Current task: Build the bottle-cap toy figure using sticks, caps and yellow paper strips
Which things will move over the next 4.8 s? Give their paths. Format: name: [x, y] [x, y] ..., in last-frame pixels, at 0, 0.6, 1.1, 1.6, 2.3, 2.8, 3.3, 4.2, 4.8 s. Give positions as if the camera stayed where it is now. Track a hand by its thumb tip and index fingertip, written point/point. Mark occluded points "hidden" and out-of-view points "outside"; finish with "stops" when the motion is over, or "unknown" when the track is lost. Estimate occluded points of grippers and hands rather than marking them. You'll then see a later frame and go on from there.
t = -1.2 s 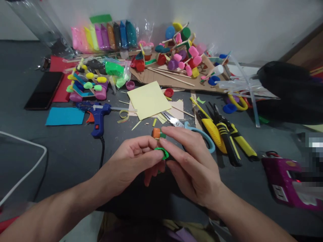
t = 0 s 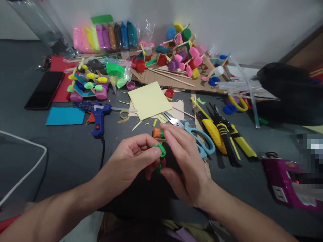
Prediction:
left hand: [165, 147]/[161, 157] [165, 153]/[166, 156] [165, 146]/[160, 147] [161, 148]/[159, 149] [164, 149]/[162, 155] [163, 151]/[161, 156] [163, 146]/[158, 154] [164, 152]/[162, 157] [164, 153]/[163, 158]
right hand: [161, 170]/[159, 134] [163, 164]/[159, 148] [156, 168]/[155, 136] [157, 171]/[157, 134] [165, 165]/[156, 145] [165, 168]/[154, 145] [165, 164]/[154, 145] [162, 153]/[164, 155] [166, 153]/[168, 155]

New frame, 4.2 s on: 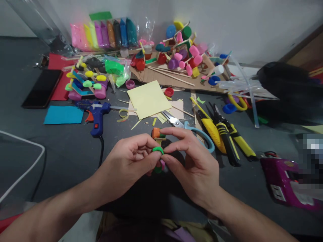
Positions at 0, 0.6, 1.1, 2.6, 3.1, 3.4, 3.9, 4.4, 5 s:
left hand: [163, 151]/[161, 157] [163, 152]/[162, 157] [163, 153]/[164, 158] [165, 150]/[167, 160] [169, 156]/[167, 153] [170, 153]/[169, 156] [167, 153]/[163, 164] [162, 152]/[161, 159] [163, 151]/[163, 159]
right hand: [161, 152]/[163, 155] [165, 152]/[168, 154] [164, 150]/[167, 155] [164, 157]/[160, 145] [171, 153]/[156, 141] [168, 164]/[155, 141] [163, 165]/[154, 143] [160, 169]/[152, 147] [170, 169]/[161, 141]

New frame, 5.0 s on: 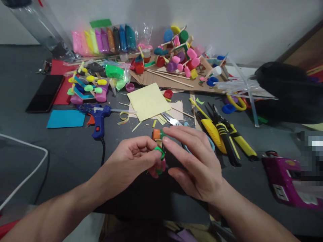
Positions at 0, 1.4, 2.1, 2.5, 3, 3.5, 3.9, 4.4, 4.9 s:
left hand: [163, 152]/[163, 160] [164, 145]/[163, 149] [163, 145]/[163, 148] [164, 149]/[164, 153] [164, 150]/[163, 153] [161, 150]/[162, 154] [159, 149]/[160, 151] [158, 152]/[160, 153] [163, 156]/[162, 155]
right hand: [171, 169]/[161, 142] [157, 177]/[154, 135] [159, 175]/[154, 136] [168, 173]/[153, 140] [167, 175]/[151, 141] [161, 176]/[151, 142] [156, 181]/[152, 137] [156, 175]/[154, 140] [163, 166]/[157, 152]

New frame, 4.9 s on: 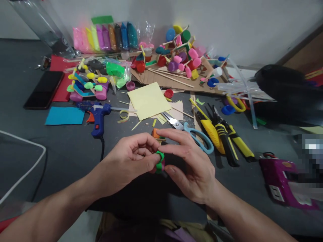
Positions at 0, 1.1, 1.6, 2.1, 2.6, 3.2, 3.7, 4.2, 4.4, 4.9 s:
left hand: [163, 155]/[162, 154] [160, 151]/[157, 152] [160, 149]/[157, 150] [160, 150]/[157, 151] [166, 154]/[164, 155] [167, 154]/[164, 155] [163, 153]/[159, 156] [163, 154]/[159, 156] [163, 153]/[159, 153] [167, 153]/[161, 157]
right hand: [163, 165]/[157, 151] [163, 171]/[154, 149] [166, 168]/[159, 141] [163, 172]/[155, 142] [161, 161]/[160, 151] [162, 161]/[163, 152] [163, 164]/[160, 153] [169, 167]/[161, 148] [169, 169]/[158, 149] [169, 164]/[157, 146]

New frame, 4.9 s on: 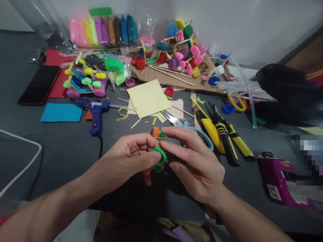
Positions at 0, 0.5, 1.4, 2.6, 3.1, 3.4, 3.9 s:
green clay piece: [160, 155] [158, 151] [156, 148] [157, 153] [159, 151] [157, 147] [157, 148]
left hand: [168, 153]/[161, 156] [166, 149]/[162, 156] [162, 147]/[160, 149] [160, 152]/[159, 159] [163, 151]/[163, 156] [161, 145]/[166, 152] [159, 146]/[167, 153]
right hand: [170, 163]/[158, 145] [169, 169]/[154, 146] [168, 167]/[157, 143] [166, 162]/[157, 150] [162, 162]/[156, 143] [155, 163]/[154, 132] [152, 161]/[152, 132]

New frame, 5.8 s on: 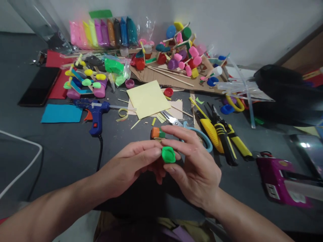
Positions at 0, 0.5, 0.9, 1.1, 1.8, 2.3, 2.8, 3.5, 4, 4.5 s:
green clay piece: [169, 155] [166, 165] [170, 154] [163, 153] [160, 155] [160, 155] [161, 155] [160, 156] [159, 156] [160, 152]
left hand: [165, 147]/[177, 157] [165, 149]/[162, 172] [178, 170]/[171, 159] [169, 155]/[167, 159] [163, 152]/[162, 162] [163, 153]/[159, 165] [165, 152]/[166, 160] [161, 158]/[165, 163] [161, 159]/[161, 166] [164, 149]/[161, 160]
right hand: [163, 164]/[159, 143] [171, 160]/[163, 157] [173, 151]/[169, 152] [167, 156]/[166, 155] [169, 161]/[155, 148] [168, 164]/[157, 146] [167, 164]/[155, 147] [162, 154]/[164, 154] [162, 153]/[163, 154] [162, 160]/[158, 145]

